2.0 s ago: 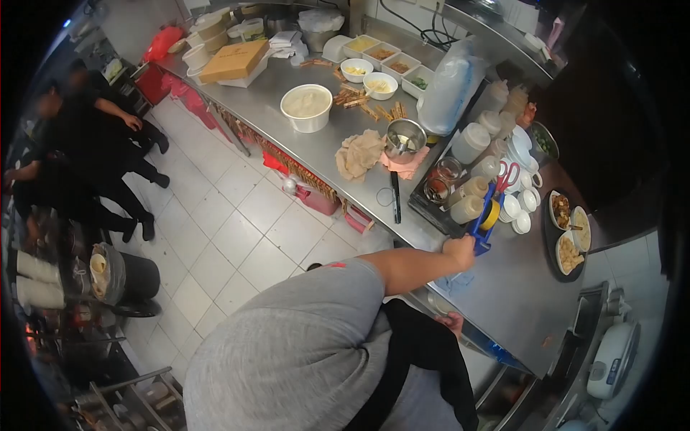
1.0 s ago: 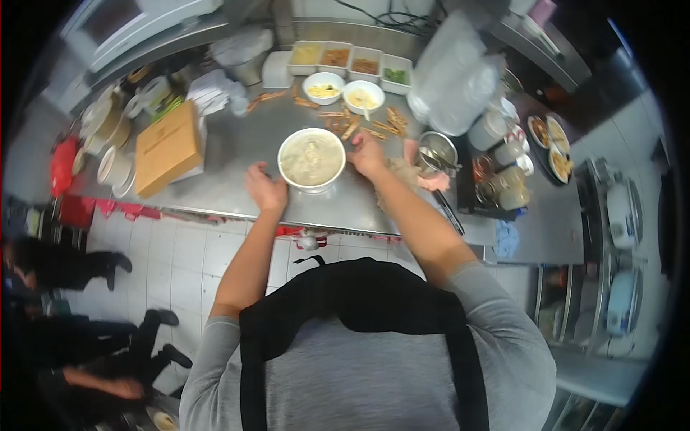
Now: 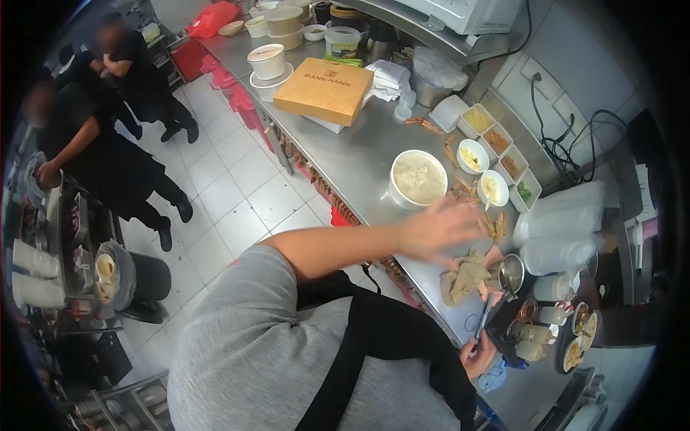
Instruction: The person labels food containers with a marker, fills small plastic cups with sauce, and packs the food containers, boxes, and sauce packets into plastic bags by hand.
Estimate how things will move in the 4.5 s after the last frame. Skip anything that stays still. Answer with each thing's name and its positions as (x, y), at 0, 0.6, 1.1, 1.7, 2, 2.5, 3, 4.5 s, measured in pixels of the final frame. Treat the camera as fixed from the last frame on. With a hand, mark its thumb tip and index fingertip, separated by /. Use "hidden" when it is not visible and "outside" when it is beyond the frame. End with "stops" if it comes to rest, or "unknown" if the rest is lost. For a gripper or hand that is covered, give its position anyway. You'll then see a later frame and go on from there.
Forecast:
black marker: (482, 323) (460, 249) (437, 181) (441, 184) (445, 190) (408, 204) (426, 234) (460, 240)
left hand: (451, 268)/(484, 234) (380, 258)/(388, 248) (374, 207)/(381, 197) (374, 206)/(375, 197) (375, 205)/(376, 196) (377, 191)/(378, 190) (398, 198)/(401, 184) (245, 243)/(244, 242)
right hand: (474, 340)/(485, 332) (498, 243)/(467, 254) (433, 156)/(428, 166) (436, 158)/(431, 170) (443, 163)/(437, 176) (406, 173)/(402, 182) (431, 244)/(438, 251) (369, 217)/(379, 213)

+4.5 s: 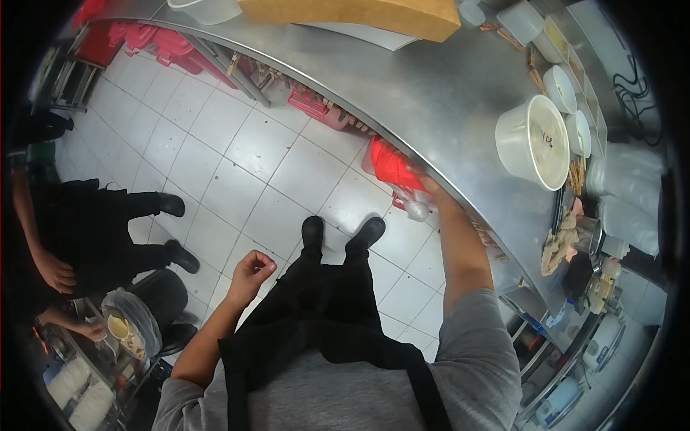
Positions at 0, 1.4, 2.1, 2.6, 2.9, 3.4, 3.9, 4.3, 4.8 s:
red carrier bag: (394, 167) (560, 262) (507, 248) (495, 249) (496, 244) (515, 247) (549, 259) (537, 244) (513, 211)
left hand: (273, 266)/(270, 265) (606, 255)/(629, 127) (562, 243)/(557, 244) (540, 261)/(535, 252) (545, 248)/(539, 243) (546, 227)/(540, 231) (638, 160)/(630, 158) (584, 174)/(579, 89) (533, 192)/(536, 102)
right hand: (423, 158)/(433, 149) (622, 264)/(624, 247) (571, 232)/(584, 207) (560, 249)/(556, 245) (553, 243)/(552, 242) (575, 267)/(580, 264) (580, 318)/(589, 306) (586, 343)/(615, 356) (587, 266)/(618, 231)

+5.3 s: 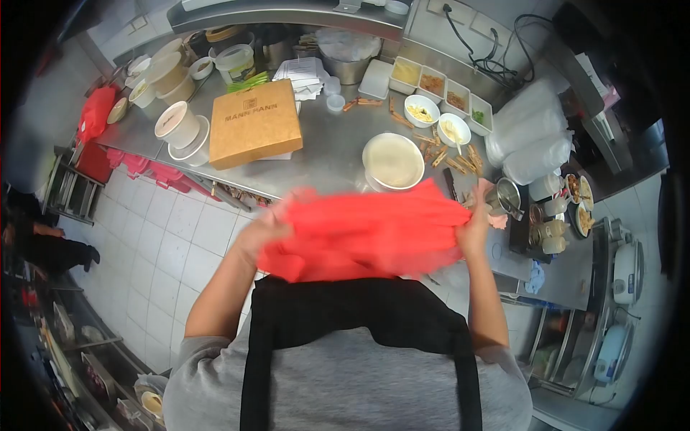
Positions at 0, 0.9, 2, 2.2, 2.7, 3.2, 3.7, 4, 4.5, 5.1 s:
white lidded tub of rice: (392, 163) (396, 161) (359, 189) (361, 198) stops
red carrier bag: (364, 234) (337, 214) (359, 206) (353, 196) (365, 211) (365, 211) (365, 211) (368, 221) (326, 208) (344, 213)
small white lidded tub: (176, 124) (176, 124) (176, 124) (176, 124) (173, 131) (165, 140) (391, 129) (406, 143) (320, 184) hidden
wide white tub with clear lid: (191, 144) (191, 144) (191, 144) (191, 144) (194, 152) (192, 182) (383, 159) (390, 169) (308, 195) (359, 180)
left hand: (300, 224)/(310, 199) (279, 231)/(280, 173) (332, 221)/(318, 171) (284, 187)/(280, 157) (175, 161)/(179, 163) (155, 183)/(159, 186) (352, 154)/(344, 159) (347, 239)/(351, 228) (222, 181)/(220, 169) (250, 233)/(269, 220)
right hand: (455, 219)/(476, 189) (422, 164)/(419, 167) (413, 184)/(415, 194) (414, 185)/(424, 190) (212, 129)/(213, 137) (203, 155)/(212, 163) (410, 152)/(410, 143) (420, 155)/(416, 142) (320, 159)/(309, 159) (330, 180)/(324, 168)

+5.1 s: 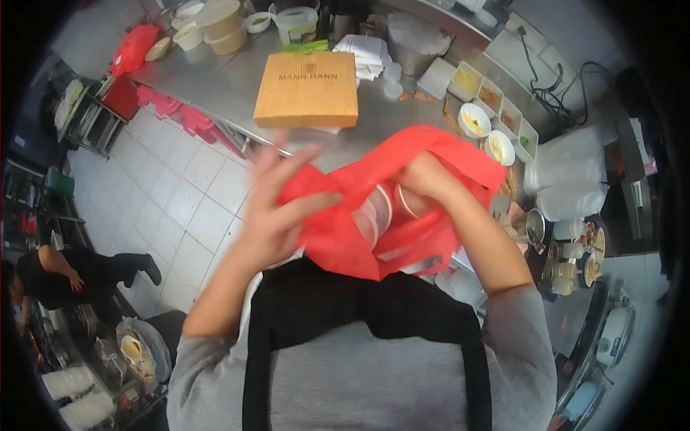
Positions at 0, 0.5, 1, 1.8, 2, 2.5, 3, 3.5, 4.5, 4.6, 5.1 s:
white lidded tub of rice: (414, 199) (414, 199) (414, 199) (414, 199) (414, 199) (414, 199) (414, 199) (414, 199) (414, 199) (414, 199) (456, 184)
red carrier bag: (388, 205) (423, 169) (425, 157) (382, 169) (388, 171) (397, 167) (391, 177) (402, 174) (411, 178) (411, 174) (407, 201)
small white lidded tub: hidden hidden (420, 137) (453, 100) (427, 105) stops
wide white tub with clear lid: (372, 213) (372, 213) (372, 213) (372, 213) (372, 213) (372, 213) (422, 181) (418, 182) (412, 183) (412, 183) (400, 174)
left hand: (298, 206)/(326, 197) (375, 17)/(383, 11) (338, 23)/(340, 27) (380, 186)/(386, 168) (390, 169)/(391, 158) (373, 180)/(383, 160) (375, 191)/(399, 158) (359, 162)/(358, 133) (373, 177)/(369, 153) (388, 178)/(380, 149) (364, 152)/(362, 148)
right hand: (382, 168)/(379, 154) (429, 140)/(425, 140) (424, 138)/(423, 139) (472, 98)/(472, 100) (451, 108)/(454, 109) (436, 184)/(442, 171) (411, 209)/(415, 176) (469, 155)/(461, 157) (480, 174)/(481, 168) (469, 170)/(473, 164) (455, 157)/(448, 162)

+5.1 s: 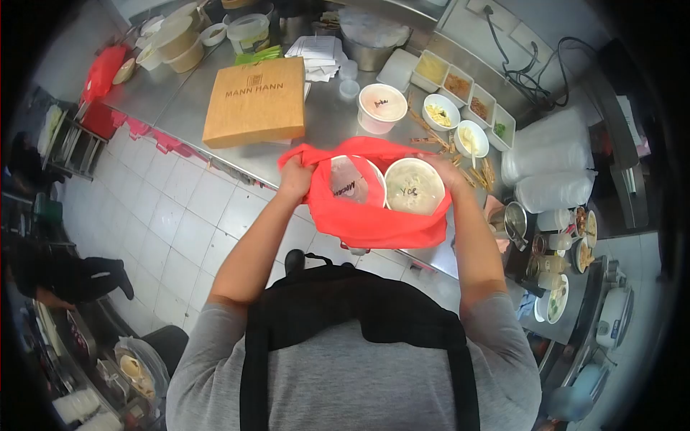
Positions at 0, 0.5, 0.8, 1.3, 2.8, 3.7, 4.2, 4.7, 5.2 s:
white lidded tub of rice: (414, 187) (418, 213) (424, 168) stops
red carrier bag: (372, 205) (372, 227) (369, 196) stops
small white lidded tub: (382, 108) (382, 108) (382, 108) (382, 108) (382, 108) (386, 91) (473, 60) (394, 110) (394, 118)
wide white tub with clear lid: (356, 181) (353, 207) (357, 153) (343, 157) (339, 119) hidden hidden hidden hidden
brown Mann Hann box: (256, 101) (256, 101) (256, 101) (256, 101) (249, 88) (380, 136) stops
left hand: (317, 161)/(316, 156) (343, 231)/(319, 199) (312, 200)/(313, 182) (343, 199)/(344, 154) (187, 85)/(210, 87) (344, 61)/(364, 92) (311, 33)/(325, 41) (259, 165)/(265, 163) (455, 241)/(466, 231)
right hand: (419, 154)/(413, 160) (405, 246)/(447, 209) (422, 224)/(427, 212) (363, 175)/(367, 144) (293, 70)/(281, 85) (402, 96)/(395, 96) (497, 64)/(488, 62) (444, 96)/(428, 99) (458, 349)/(463, 342)

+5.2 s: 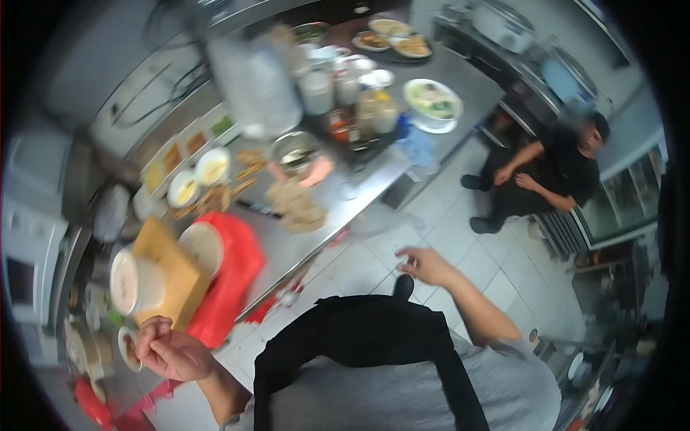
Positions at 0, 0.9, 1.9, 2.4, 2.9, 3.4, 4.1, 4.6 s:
small plastic sauce cup: hidden hidden hidden hidden (472, 39) (487, 109) (329, 247) (277, 241)
left hand: (152, 341)/(151, 328) (494, 110)/(490, 111) (466, 72)/(461, 65) (465, 68)/(461, 63) (479, 69)/(469, 56) (490, 115)/(485, 99) (339, 243)/(314, 248) (285, 238)/(262, 227)
right hand: (399, 269)/(400, 256) (503, 91)/(504, 83) (456, 56)/(458, 56) (452, 53)/(453, 52) (472, 41)/(471, 37) (490, 113)/(482, 103) (255, 77)/(246, 86) (191, 153)/(193, 148)

